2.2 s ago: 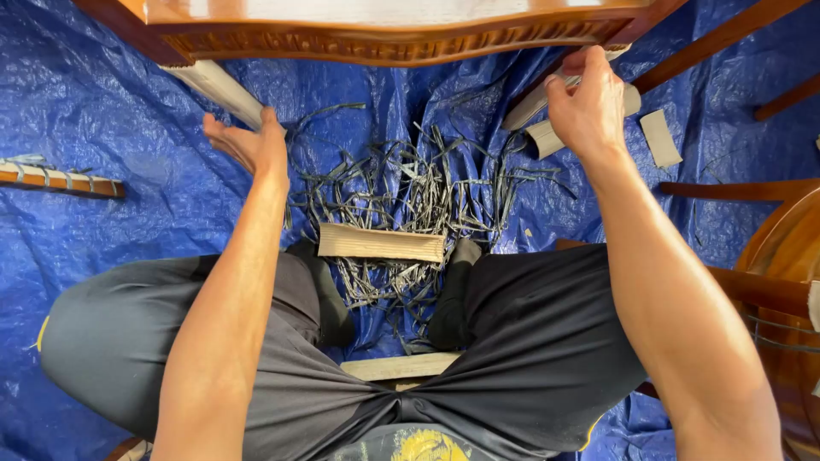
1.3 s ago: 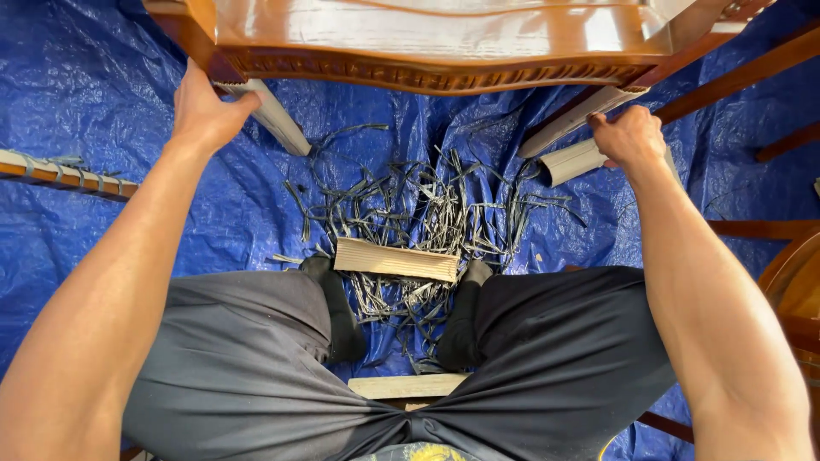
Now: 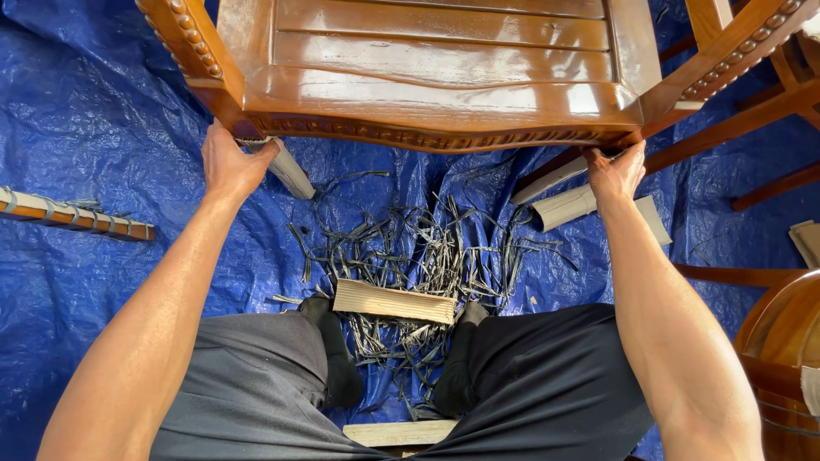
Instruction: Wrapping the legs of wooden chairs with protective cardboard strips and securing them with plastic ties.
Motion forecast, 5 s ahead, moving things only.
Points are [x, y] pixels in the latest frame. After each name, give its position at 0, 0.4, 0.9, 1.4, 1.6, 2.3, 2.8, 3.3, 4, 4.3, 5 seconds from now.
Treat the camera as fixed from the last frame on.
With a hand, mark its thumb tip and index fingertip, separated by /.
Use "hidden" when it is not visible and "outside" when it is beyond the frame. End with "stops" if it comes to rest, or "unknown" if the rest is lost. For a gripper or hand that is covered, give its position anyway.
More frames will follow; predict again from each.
carved wooden armchair: [438, 77] [439, 75] [440, 74] [436, 56] [434, 34] outside outside outside outside outside outside
long cardboard strip: [284, 166] [284, 167] [283, 168] [277, 167] [268, 162] [228, 120] [231, 100] [229, 106] [219, 108] [225, 106] [239, 112]
long cardboard strip: [553, 177] [557, 177] [557, 177] [562, 181] [562, 183] [569, 145] [569, 130] [566, 125] [482, 226] [419, 239] [393, 241]
left hand: [279, 143]/[250, 117] [280, 143]/[249, 113] [276, 142]/[247, 115] [265, 130]/[238, 106] [256, 120]/[234, 99] [210, 39]/[190, 19] [219, 13]/outside [210, 10]/outside [200, 4]/outside outside outside
right hand: [584, 145]/[623, 135] [584, 142]/[617, 126] [591, 141]/[616, 128] [594, 139]/[614, 136] [604, 134]/[616, 128] [619, 55]/[631, 53] [626, 13]/outside [620, 2]/outside [443, 138]/[468, 129] [376, 159]/[400, 150] [657, 32]/[623, 50]

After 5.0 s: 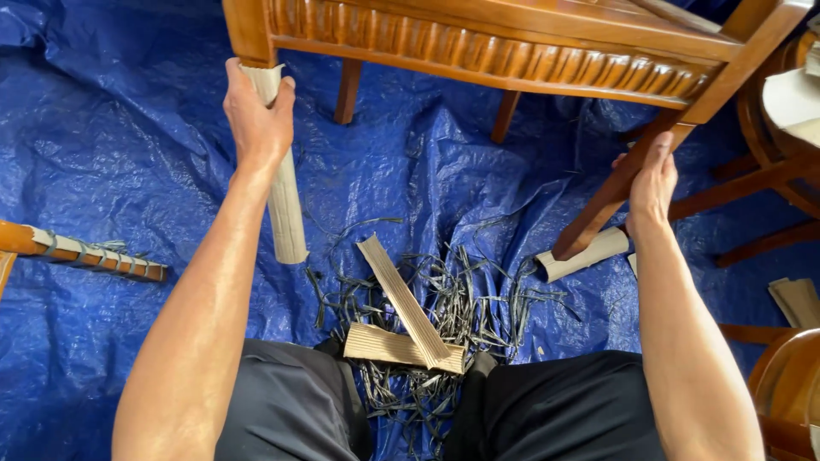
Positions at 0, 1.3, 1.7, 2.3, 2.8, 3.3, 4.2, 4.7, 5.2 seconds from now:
carved wooden armchair: [493, 45] [493, 67] [484, 65] [277, 210] stops
long cardboard strip: [282, 177] [280, 198] [274, 223] [370, 262] [592, 237] [624, 206] [608, 225] [584, 223] [599, 232]
gray plastic tie: hidden hidden hidden hidden hidden hidden hidden [446, 280] [446, 252]
left hand: [286, 78]/[261, 64] [294, 104]/[257, 87] [285, 144]/[247, 115] [417, 203]/[383, 183] [644, 170]/[599, 139] [641, 166]/[629, 144] [577, 191]/[572, 172] [447, 304]/[452, 301] [448, 255]/[449, 250]
right hand: [677, 131]/[642, 141] [681, 150]/[657, 171] [675, 157]/[668, 164] [591, 204]/[591, 197] [603, 228]/[602, 215] [667, 179]/[672, 176] [654, 183]/[652, 199] [635, 189]/[629, 201] [645, 184]/[648, 199]

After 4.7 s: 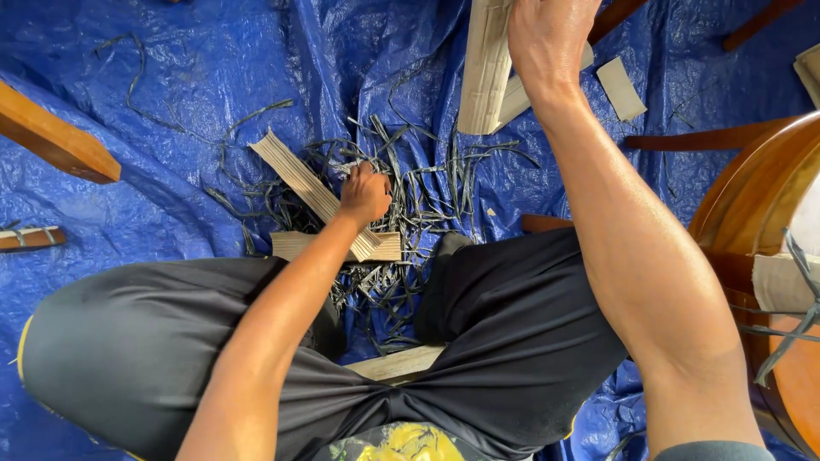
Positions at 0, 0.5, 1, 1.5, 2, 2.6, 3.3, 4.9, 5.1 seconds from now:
long cardboard strip: [487, 58] [483, 60] [488, 11] outside outside outside outside [493, 11] outside
gray plastic tie: [372, 173] [354, 141] outside outside outside outside outside outside outside
left hand: [379, 199]/[385, 194] [357, 144]/[358, 137] outside/[402, 0] outside outside outside outside [378, 385]/[366, 377] unknown
right hand: outside/[535, 9] outside outside outside outside outside outside outside outside

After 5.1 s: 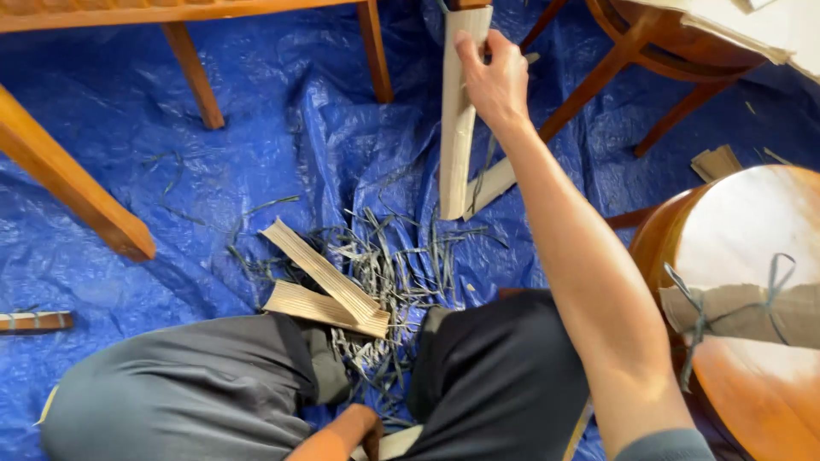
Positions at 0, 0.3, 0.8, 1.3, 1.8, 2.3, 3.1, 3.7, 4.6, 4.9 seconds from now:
long cardboard strip: [457, 118] [482, 115] [468, 128] [462, 118] [462, 111] [468, 107] [461, 97] [458, 88] stops
gray plastic tie: [487, 56] [521, 46] [501, 60] [493, 48] [493, 51] [467, 43] [461, 30] stops
low pale wooden stool: [398, 450] [411, 437] [432, 418] [406, 332] stops
right hand: [461, 38]/[472, 59] [487, 29]/[498, 37] [472, 35]/[486, 44] [466, 31]/[475, 30] [461, 23]/[480, 19] [472, 27]/[490, 38] [466, 39]/[482, 24] [466, 16]/[494, 8] [467, 28]/outside [467, 24]/[480, 16]

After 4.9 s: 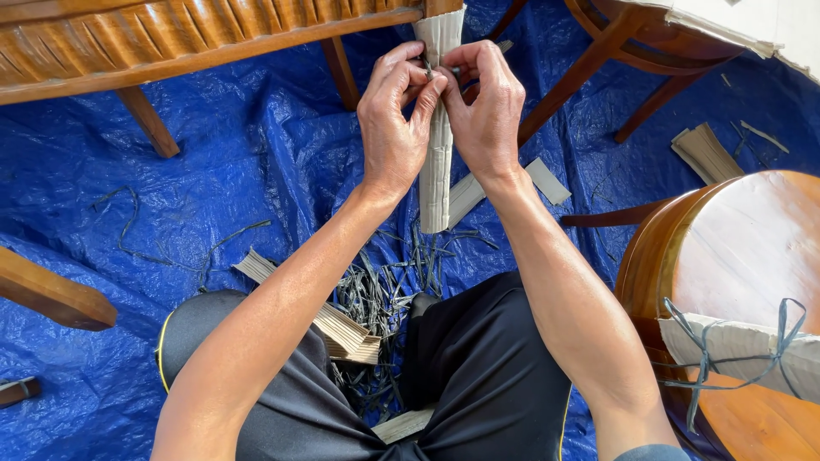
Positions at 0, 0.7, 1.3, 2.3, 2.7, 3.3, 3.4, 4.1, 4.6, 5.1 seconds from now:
gray plastic tie: [436, 70] [435, 65] [439, 49] [439, 66] stops
left hand: [444, 79]/[434, 80] [440, 70]/[434, 70] [447, 82]/[438, 77] [435, 67]/[426, 62] [436, 54]/[439, 91] [397, 58]/[402, 67] [392, 55]/[399, 59] [407, 58]/[414, 88] [354, 40]/[366, 75] [356, 31]/[360, 65]
right hand: [442, 68]/[455, 60] [438, 63]/[439, 54] [440, 58]/[442, 46] [438, 68]/[440, 56] [442, 66]/[451, 63] [457, 61]/[466, 65] [462, 61]/[476, 65] [479, 58]/[488, 66] [472, 60]/[482, 67] [474, 63]/[474, 61]

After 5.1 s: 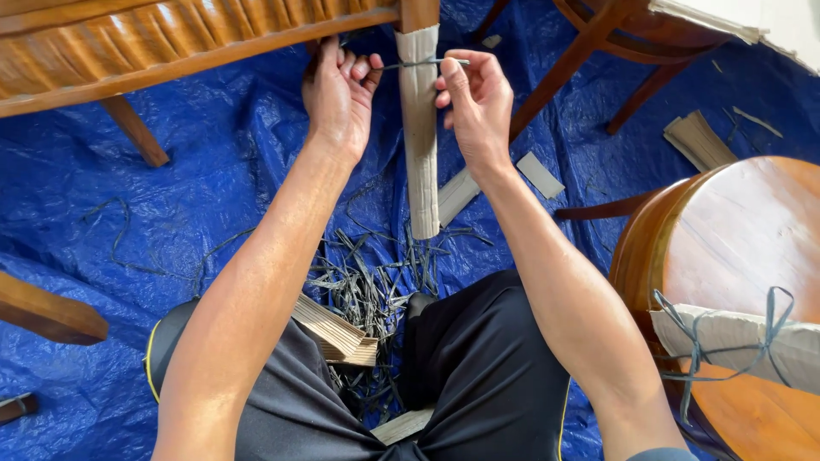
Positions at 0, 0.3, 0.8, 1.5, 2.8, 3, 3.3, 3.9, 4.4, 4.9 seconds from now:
gray plastic tie: [418, 63] [419, 62] [418, 62] [445, 52] [434, 56] [427, 60] [423, 60] [422, 67] [416, 64] [424, 74]
left hand: [335, 34]/[339, 67] [336, 35]/[343, 71] [352, 40]/[368, 66] [443, 61]/[442, 46] [416, 74]/[419, 57] [417, 67]/[412, 60] [415, 64]/[408, 58] [412, 62]/[393, 54] [415, 72]/[408, 65] [417, 71]/[409, 69]
right hand: [451, 62]/[452, 60] [440, 64]/[433, 60] [437, 59]/[432, 53] [422, 69]/[422, 64] [431, 55]/[436, 53] [428, 56]/[434, 58] [420, 58]/[428, 56] [421, 72]/[423, 71] [423, 70]/[421, 68] [409, 64]/[423, 63]

